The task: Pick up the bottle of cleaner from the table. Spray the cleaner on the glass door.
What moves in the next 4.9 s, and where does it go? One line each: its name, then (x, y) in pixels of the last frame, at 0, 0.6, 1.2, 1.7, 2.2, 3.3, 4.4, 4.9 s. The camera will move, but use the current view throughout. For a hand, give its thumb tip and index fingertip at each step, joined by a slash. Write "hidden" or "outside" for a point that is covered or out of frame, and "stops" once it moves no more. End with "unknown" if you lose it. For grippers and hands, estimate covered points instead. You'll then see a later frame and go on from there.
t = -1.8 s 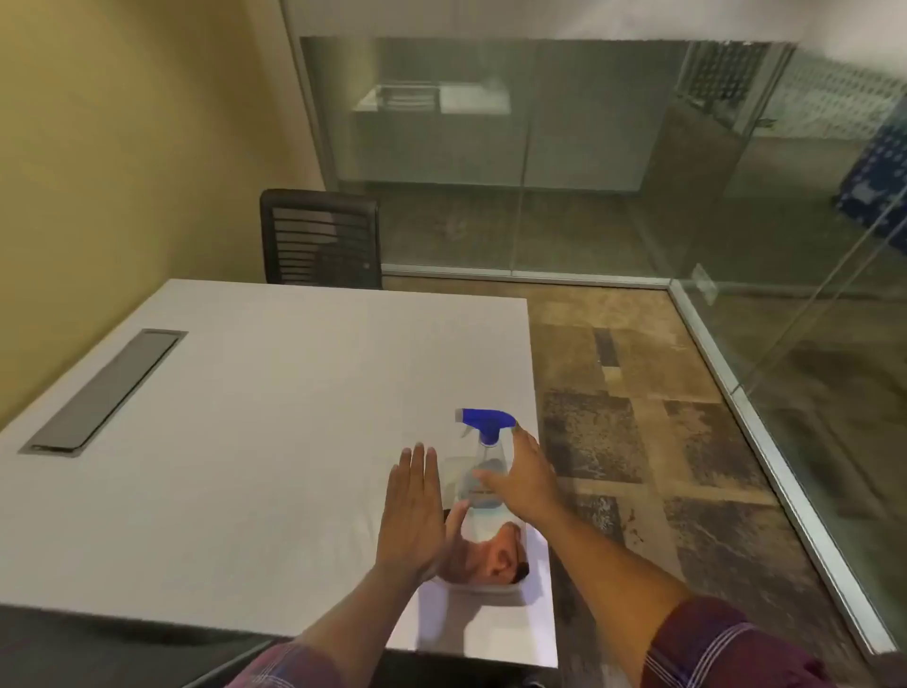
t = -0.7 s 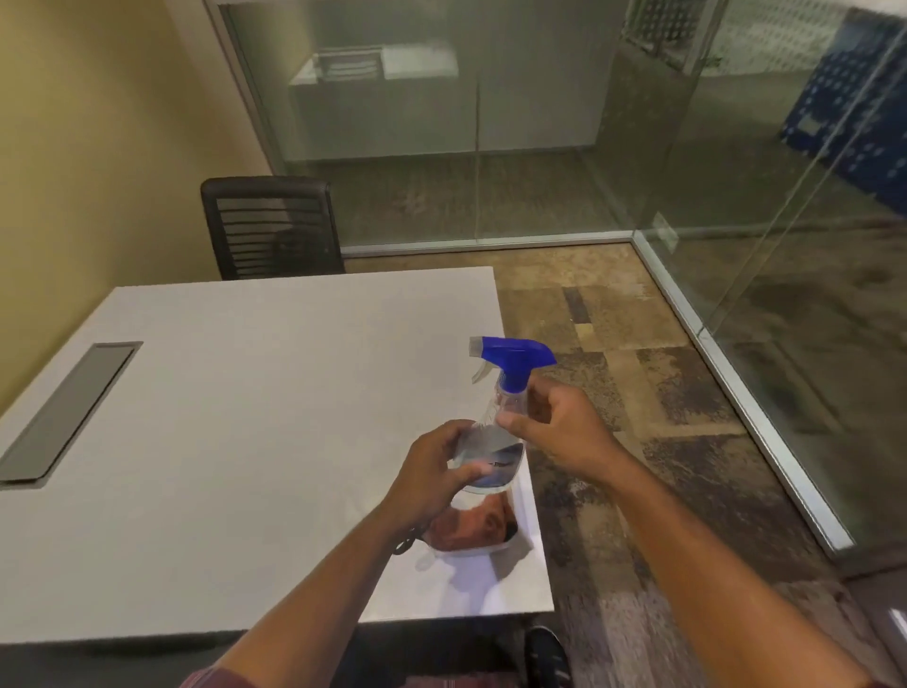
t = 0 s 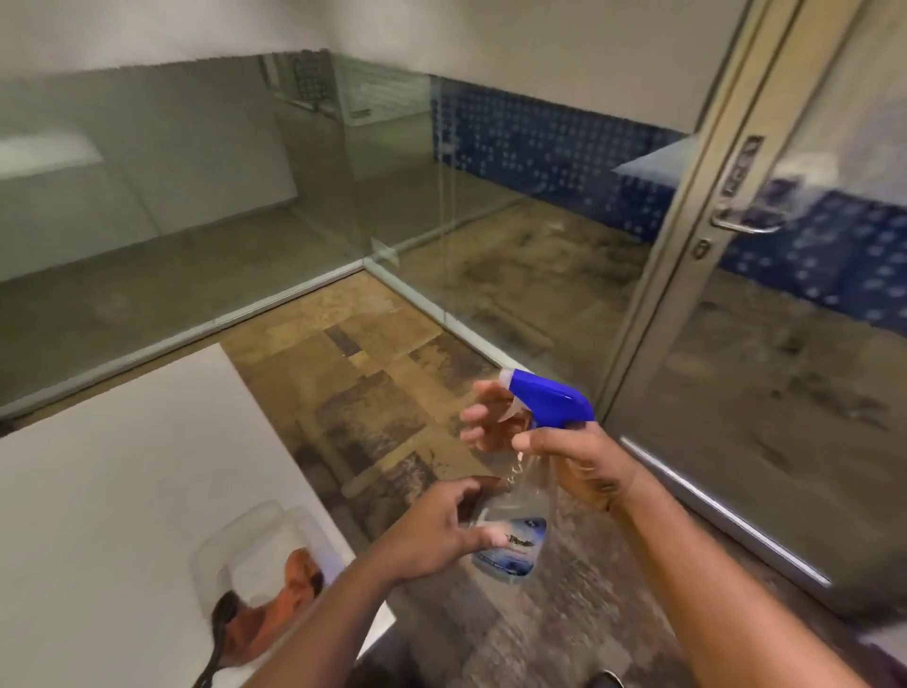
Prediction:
clear spray bottle with blue trigger head: (524, 482) (845, 378) outside outside outside outside outside outside
left hand: (500, 535)/(504, 497) (747, 398)/(737, 353) outside/(904, 160) outside outside outside outside outside
right hand: (511, 441)/(480, 395) (832, 337)/(826, 314) outside outside outside outside outside outside

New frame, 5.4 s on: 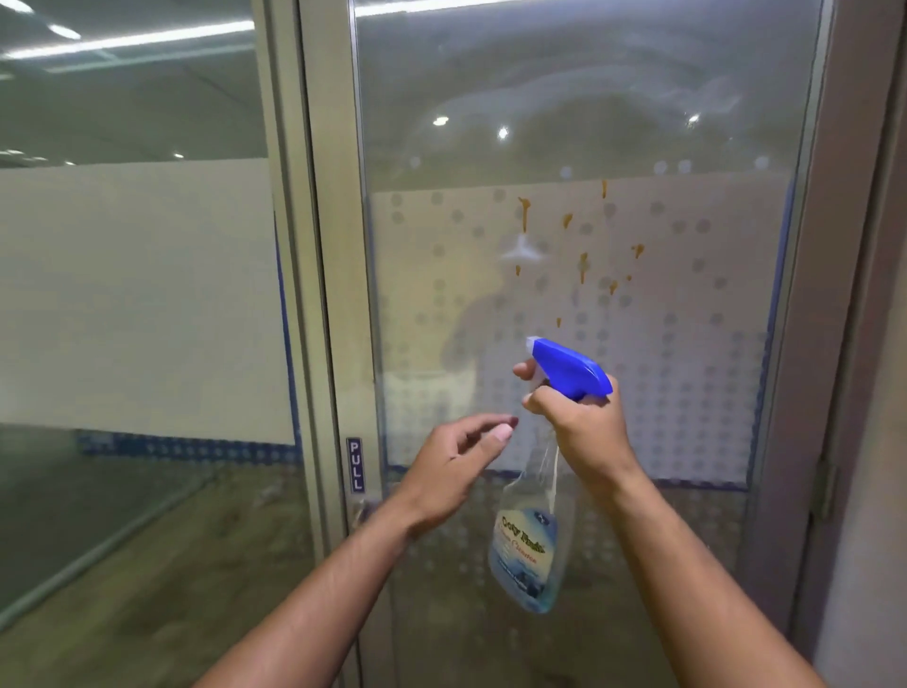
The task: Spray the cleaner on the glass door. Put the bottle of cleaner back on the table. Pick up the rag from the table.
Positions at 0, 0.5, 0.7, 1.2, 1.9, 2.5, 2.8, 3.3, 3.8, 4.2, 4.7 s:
clear spray bottle with blue trigger head: (546, 479) outside outside hidden hidden hidden hidden hidden hidden hidden hidden
left hand: (507, 431)/(519, 418) outside outside unknown
right hand: (532, 397)/(519, 366) (429, 639)/(418, 601) outside unknown

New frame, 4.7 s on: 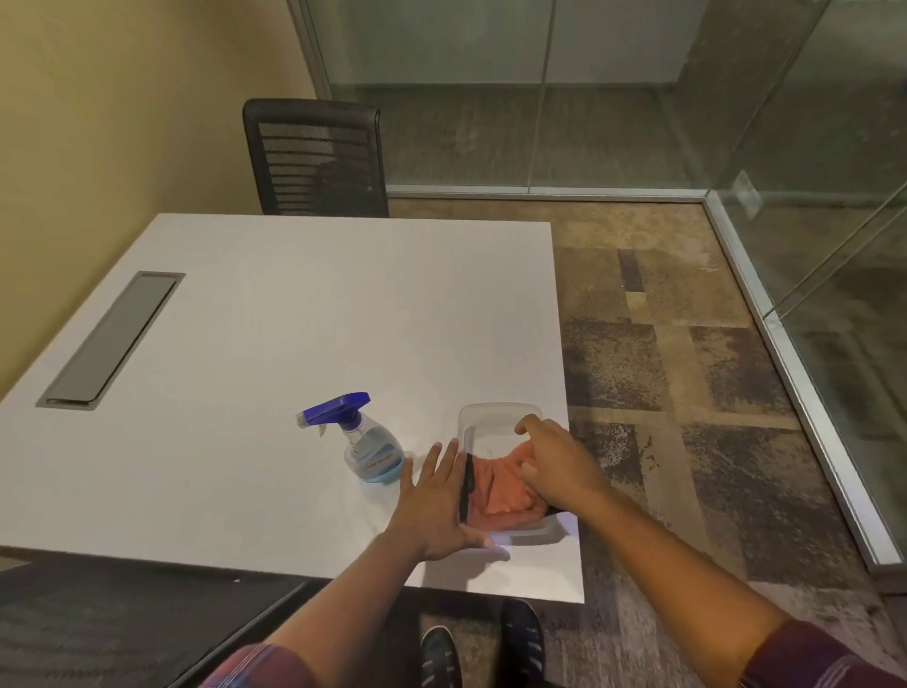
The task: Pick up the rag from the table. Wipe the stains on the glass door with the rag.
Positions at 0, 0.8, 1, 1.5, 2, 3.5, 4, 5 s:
orange rag with black trim: (507, 489) (580, 519) (638, 556) outside hidden hidden hidden hidden
left hand: (503, 533)/(460, 442) (604, 501)/(610, 453) (663, 529)/(672, 477) outside unknown
right hand: (529, 461)/(516, 428) (640, 425)/(627, 363) (731, 490)/(712, 424) outside unknown

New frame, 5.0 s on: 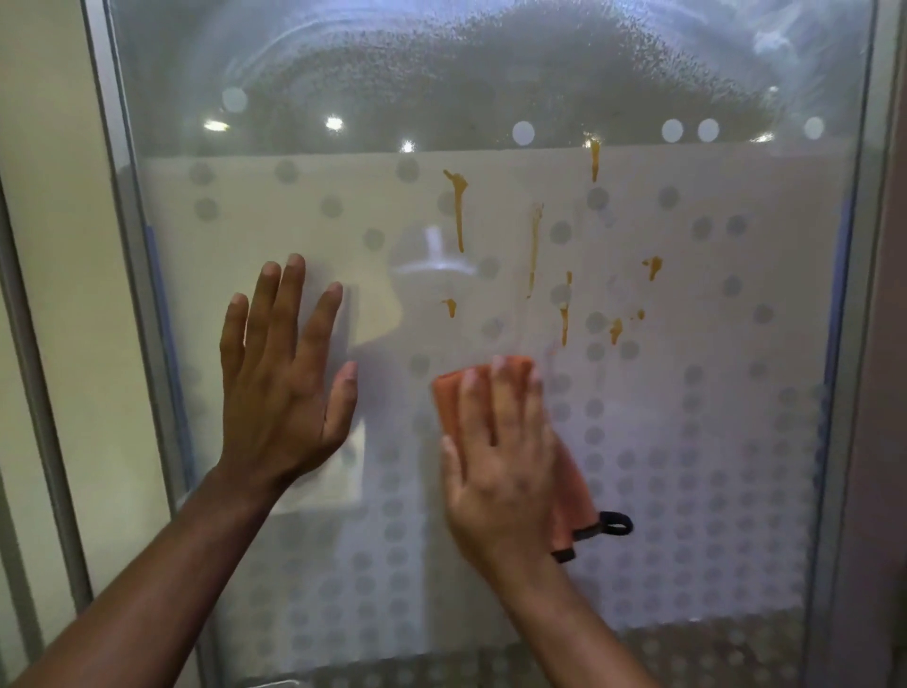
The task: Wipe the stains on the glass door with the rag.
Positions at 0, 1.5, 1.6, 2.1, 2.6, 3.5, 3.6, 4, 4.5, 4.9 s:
orange rag with black trim: (513, 458) (615, 415) (667, 399) (593, 397) (551, 416) (434, 424) (465, 430) (392, 212) (390, 394) (528, 416)
left hand: (342, 355)/(316, 282) (341, 356)/(318, 282) (342, 356)/(319, 281) (343, 358)/(319, 281) (324, 351)/(302, 276) (264, 330)/(238, 254) (267, 330)/(241, 256) (271, 332)/(247, 259) (267, 331)/(239, 255) (331, 330)/(293, 252)
right hand: (445, 435)/(469, 374) (583, 378)/(576, 330) (654, 355)/(675, 304) (550, 356)/(576, 303) (529, 377)/(547, 322) (398, 419)/(375, 357) (429, 417)/(416, 353) (347, 180)/(340, 104) (351, 394)/(323, 326) (500, 415)/(491, 348)

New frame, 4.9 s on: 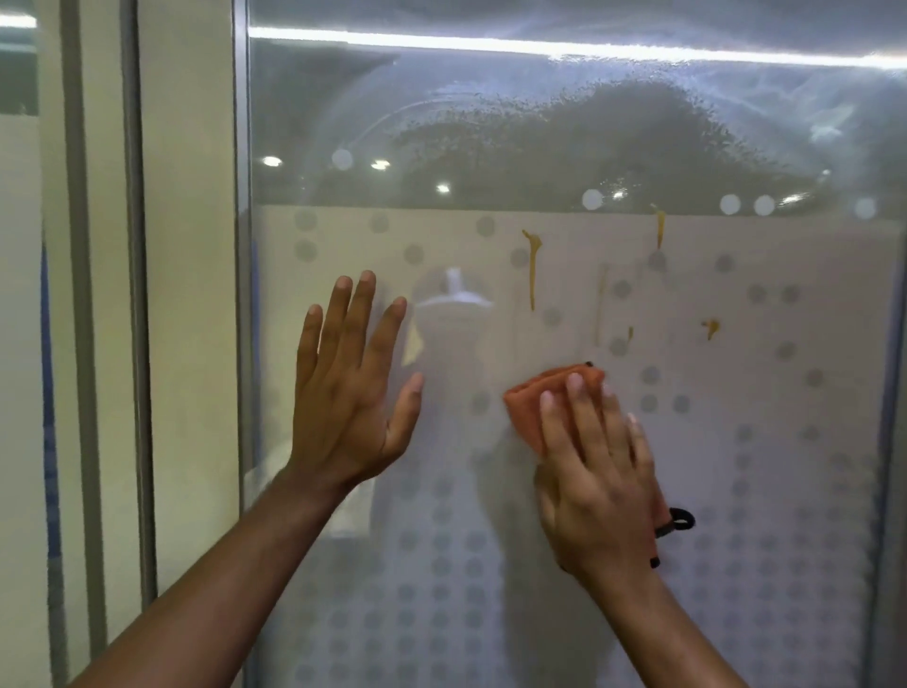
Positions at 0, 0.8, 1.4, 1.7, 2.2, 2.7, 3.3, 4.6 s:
orange rag with black trim: (588, 462) (711, 389) (835, 300) (701, 352) (773, 359) (627, 426) (789, 240) (637, 215)
left hand: (412, 366)/(385, 295) (477, 372)/(448, 301) (481, 371)/(447, 303) (482, 370)/(445, 304) (478, 372)/(448, 303) (476, 374)/(451, 304) (478, 376)/(452, 307) (391, 307)/(358, 236)
right hand: (558, 458)/(555, 394) (660, 361)/(694, 301) (809, 253)/(865, 200) (642, 348)/(651, 286) (736, 326)/(763, 271) (594, 420)/(572, 372) (777, 186)/(825, 135) (595, 198)/(596, 122)

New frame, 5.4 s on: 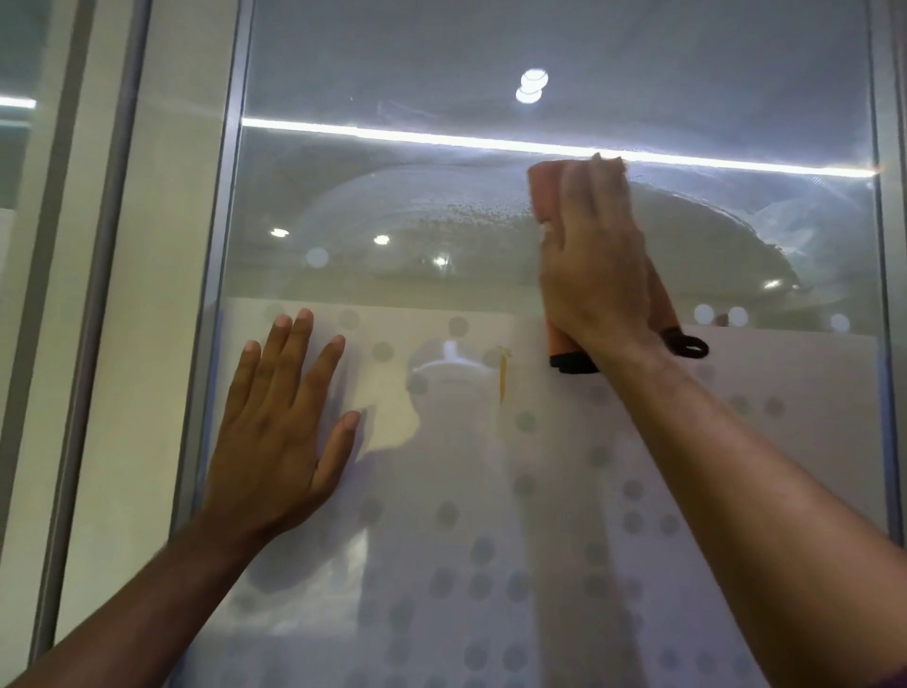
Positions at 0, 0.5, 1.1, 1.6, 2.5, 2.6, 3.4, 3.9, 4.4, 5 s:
orange rag with black trim: (598, 267) (562, 286) (469, 258) (469, 464) (566, 272) (508, 242) (353, 394) (482, 448) (819, 441) (706, 510)
left hand: (352, 411)/(324, 337) (348, 409)/(323, 338) (346, 407)/(309, 330) (324, 402)/(301, 331) (284, 418)/(267, 350) (282, 420)/(268, 350) (226, 418)/(198, 334) (302, 471)/(266, 384) (321, 470)/(273, 395) (309, 468)/(277, 391)
right hand: (559, 224)/(576, 173) (536, 247)/(526, 205) (409, 251)/(389, 195) (415, 485)/(373, 455) (518, 218)/(535, 174) (459, 201)/(471, 149) (294, 404)/(253, 359) (457, 432)/(419, 395) (793, 395)/(829, 346) (670, 472)/(698, 419)

